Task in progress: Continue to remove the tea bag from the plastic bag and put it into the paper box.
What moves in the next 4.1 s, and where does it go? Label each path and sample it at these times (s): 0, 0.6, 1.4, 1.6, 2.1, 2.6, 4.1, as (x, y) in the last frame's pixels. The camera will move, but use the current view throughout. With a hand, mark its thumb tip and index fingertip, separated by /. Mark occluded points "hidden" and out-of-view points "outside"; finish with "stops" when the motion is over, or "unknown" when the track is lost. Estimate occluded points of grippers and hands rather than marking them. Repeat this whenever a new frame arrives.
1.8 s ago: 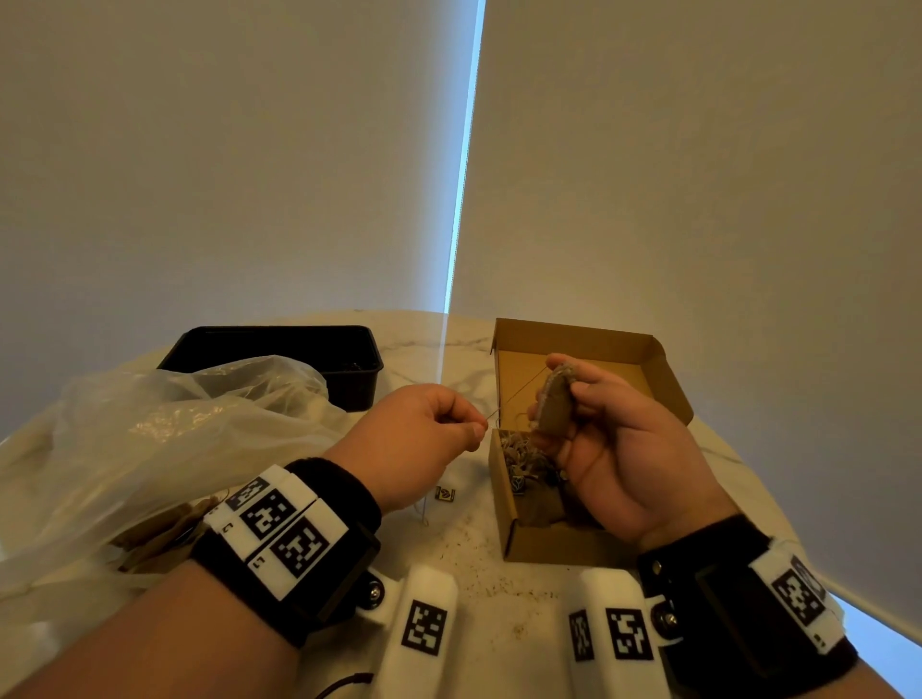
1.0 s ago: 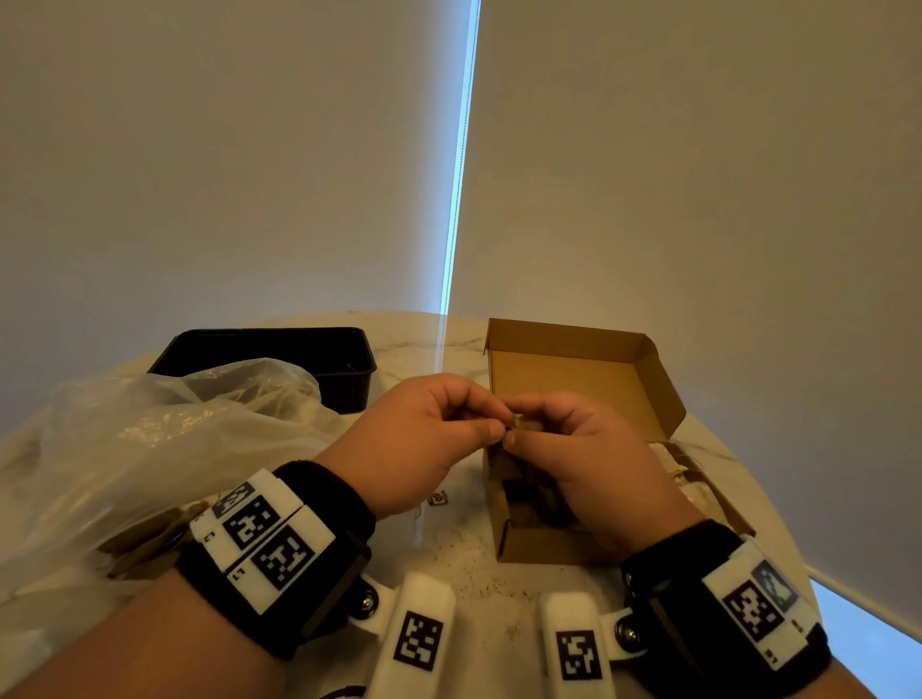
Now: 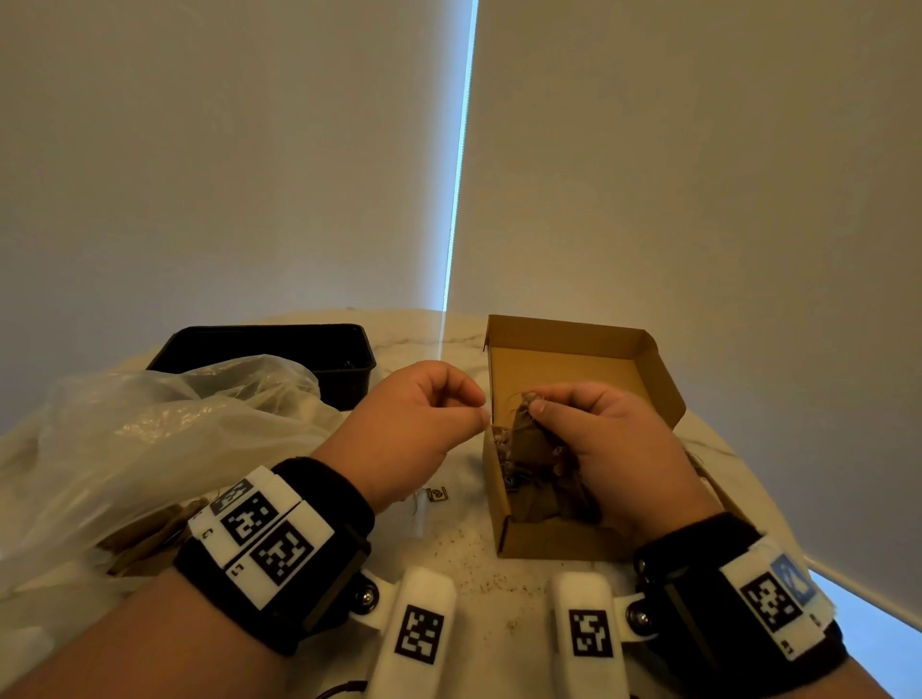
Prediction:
brown tea bag with string: (530, 432) (551, 501) stops
brown tea bag with yellow tag: hidden hidden hidden (418, 483) (441, 462) (491, 419) (564, 392)
left hand: (488, 408)/(483, 398) (509, 467)/(493, 443) (475, 400)/(479, 421) (439, 362)/(473, 398) (421, 323)/(474, 368) (444, 335)/(487, 378) (478, 393)/(490, 406)
right hand: (534, 403)/(523, 398) (540, 469)/(534, 473) (575, 423)/(564, 421) (535, 426)/(525, 415) (457, 453)/(440, 424) (476, 432)/(480, 420) (581, 368)/(544, 337)

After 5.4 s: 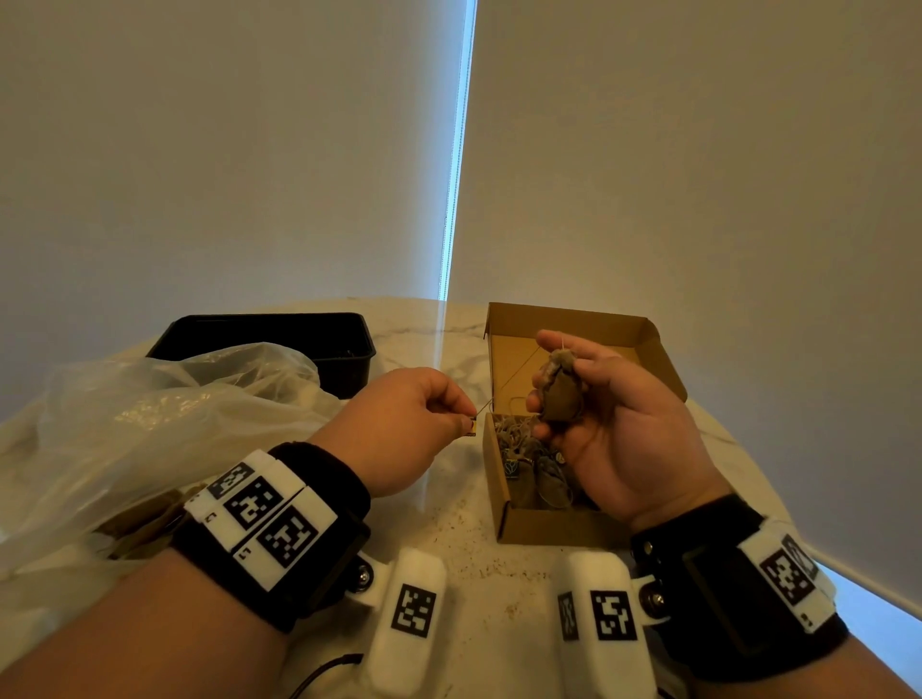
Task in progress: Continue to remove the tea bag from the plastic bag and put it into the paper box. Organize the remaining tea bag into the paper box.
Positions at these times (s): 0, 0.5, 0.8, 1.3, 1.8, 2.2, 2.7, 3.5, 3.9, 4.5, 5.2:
brown tea bag with yellow tag: (562, 389) (547, 399) (517, 414) (521, 413) (592, 390) (588, 491) (591, 486) hidden hidden hidden hidden
bunch of tea bags: hidden hidden hidden hidden hidden hidden hidden (237, 507) (237, 507) (237, 507) (297, 498)
translucent plastic bag: (150, 454) (150, 454) (150, 454) (150, 454) (150, 454) (150, 454) (150, 454) (224, 454) (237, 452) (266, 435) (285, 429)
left hand: (477, 413)/(481, 413) (516, 432)/(518, 425) (502, 393)/(497, 391) (500, 389)/(500, 389) (511, 415)/(495, 396) (517, 464)/(496, 425) (502, 393)/(487, 388) (173, 511)/(185, 505) (201, 536)/(229, 392) (261, 542)/(313, 432) (287, 529)/(323, 474)
right hand: (574, 363)/(535, 337) (554, 380)/(526, 352) (516, 394)/(504, 388) (521, 385)/(509, 391) (590, 374)/(586, 367) (573, 476)/(578, 466) (589, 384)/(588, 364) (280, 461)/(281, 482) (346, 472)/(307, 378) (354, 482)/(305, 394) (350, 478)/(319, 387)

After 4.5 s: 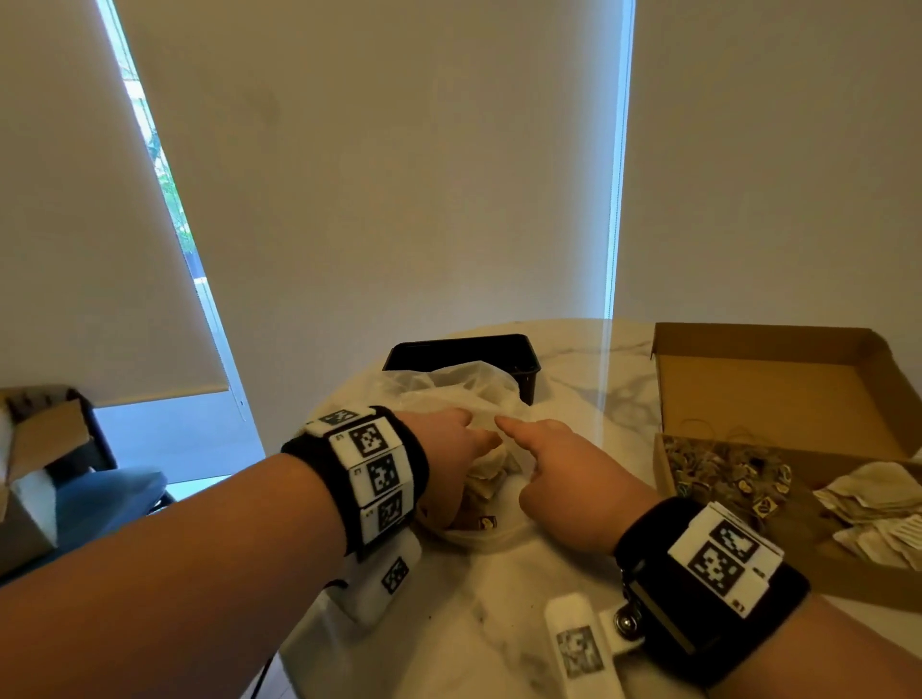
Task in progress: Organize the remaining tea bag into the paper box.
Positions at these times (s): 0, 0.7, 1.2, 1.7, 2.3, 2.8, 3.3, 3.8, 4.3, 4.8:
brown tea bag with dark tag: hidden hidden hidden (486, 412) (487, 430) (594, 399) (640, 387) (647, 394) (651, 397) (686, 403)
bunch of tea bags: (478, 487) (492, 487) (490, 445) (482, 334) (505, 284) (565, 269) (566, 357) (583, 387) (570, 403) (570, 412)
translucent plastic bag: (461, 440) (474, 435) (466, 444) (458, 455) (399, 427) stops
left hand: (461, 522)/(494, 439) (480, 514)/(504, 475) (486, 464)/(506, 446) (490, 365)/(497, 343) (507, 284)/(504, 268) (560, 271)/(560, 258) (577, 360)/(576, 346) (599, 377)/(605, 373) (571, 368)/(587, 386) (582, 373)/(588, 388)
right hand: (531, 483)/(490, 408) (527, 480)/(500, 403) (518, 464)/(492, 406) (533, 431)/(513, 400) (500, 413)/(525, 342) (563, 387)/(566, 344) (594, 389)/(592, 374) (601, 403)/(604, 385) (608, 389)/(612, 413) (669, 342)/(641, 348)

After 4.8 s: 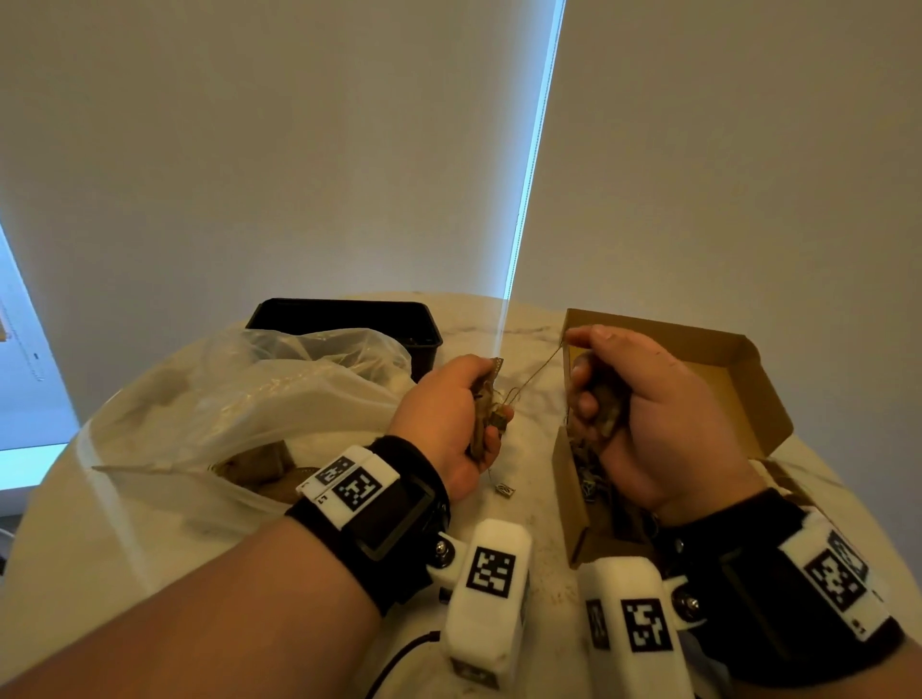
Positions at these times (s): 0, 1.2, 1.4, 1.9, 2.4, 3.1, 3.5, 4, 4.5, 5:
brown tea bag with dark tag: (606, 404) (666, 374) (679, 368) (677, 371) (659, 372) (644, 378) (640, 380) (568, 389) (566, 399) (743, 499)
bunch of tea bags: (486, 409) (467, 378) (467, 382) (491, 390) (523, 390) (487, 353) (530, 411) (512, 394) (512, 399) (546, 443)
left hand: (494, 359)/(498, 376) (486, 380)/(481, 394) (483, 381)/(489, 395) (550, 379)/(529, 406) (574, 384)/(577, 373) (529, 346)/(528, 347) (568, 411)/(575, 421) (539, 361)/(545, 391) (545, 369)/(541, 395) (596, 460)/(560, 471)
right hand: (596, 335)/(566, 339) (669, 305)/(638, 300) (685, 301)/(657, 297) (689, 302)/(661, 295) (663, 302)/(636, 296) (647, 309)/(617, 303) (641, 311)/(603, 303) (563, 372)/(561, 353) (568, 383)/(567, 362) (735, 484)/(722, 450)

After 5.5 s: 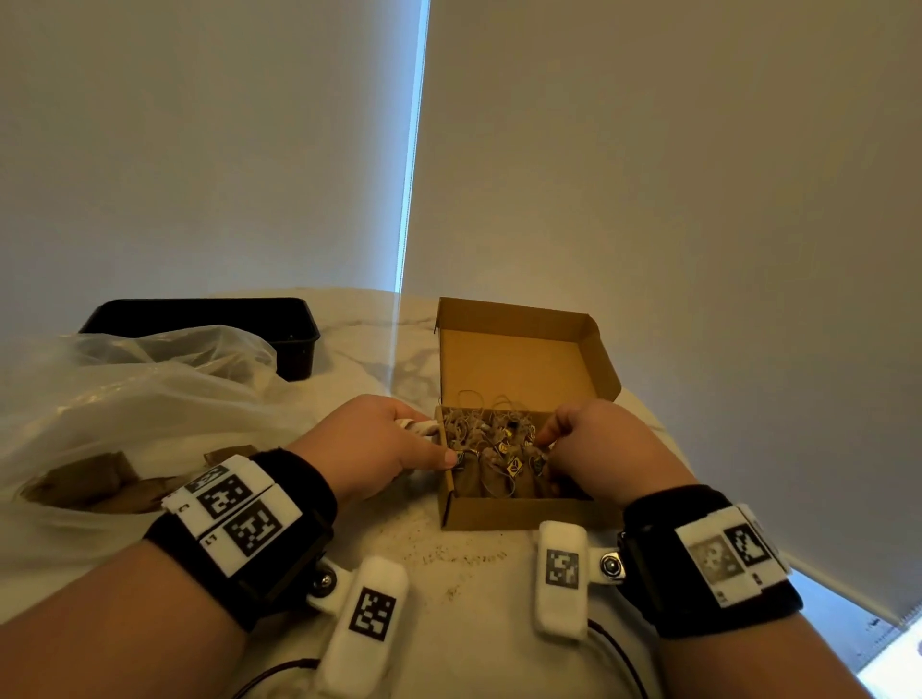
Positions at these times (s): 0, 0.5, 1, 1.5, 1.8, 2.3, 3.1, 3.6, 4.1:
bunch of tea bags: (421, 429) (394, 418) (378, 405) (391, 421) (391, 420) (392, 411) (392, 433) hidden hidden
plump white tea bag: hidden hidden hidden (382, 380) (404, 358) (389, 373) (509, 331) (586, 434) (565, 429)
left hand: (461, 449)/(446, 438) (408, 345)/(428, 392) (351, 317)/(424, 368) (388, 329)/(448, 371) (401, 338)/(425, 360) (416, 359)/(424, 372) (433, 397)/(424, 377) (462, 456)/(458, 409) (461, 428)/(449, 399)
right hand: (557, 457)/(534, 446) (540, 383)/(533, 378) (427, 368)/(421, 360) (420, 387)/(414, 381) (450, 365)/(442, 361) (444, 370)/(444, 348) (556, 350)/(561, 333) (596, 424)/(593, 412) (591, 395)/(581, 390)

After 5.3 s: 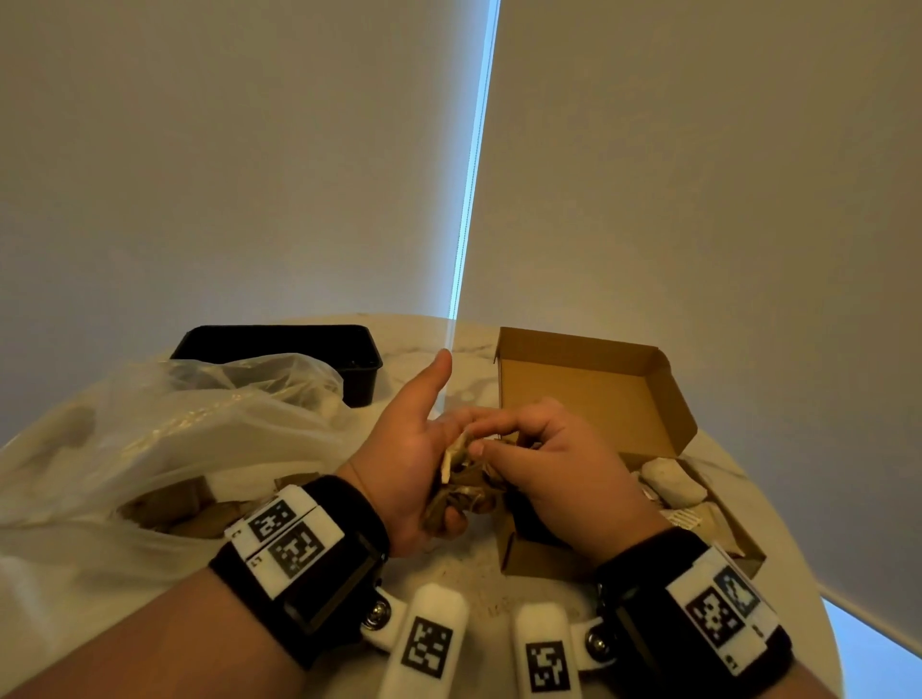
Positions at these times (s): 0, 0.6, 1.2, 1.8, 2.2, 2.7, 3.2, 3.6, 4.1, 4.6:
bunch of tea bags: (464, 483) (479, 480) (468, 447) (465, 439) (467, 451) (467, 463) (456, 444) (459, 444) (471, 447) (470, 459)
flat square pale tea bag: (452, 457) (480, 421) (517, 406) (508, 401) (608, 409) (674, 496) (689, 503) stops
left hand: (447, 350)/(532, 419) (468, 350)/(533, 448) (486, 381)/(491, 397) (477, 380)/(486, 387) (497, 393)/(496, 403) (497, 421)/(501, 423) (439, 357)/(497, 411) (434, 345)/(503, 390) (451, 352)/(508, 396) (464, 360)/(513, 412)
right hand: (470, 443)/(459, 441) (509, 398)/(498, 401) (544, 384)/(531, 386) (526, 398)/(538, 373) (625, 409)/(642, 390) (698, 490)/(691, 485) (656, 419)/(672, 439) (505, 386)/(494, 406) (509, 431)/(494, 425) (505, 443)/(503, 440)

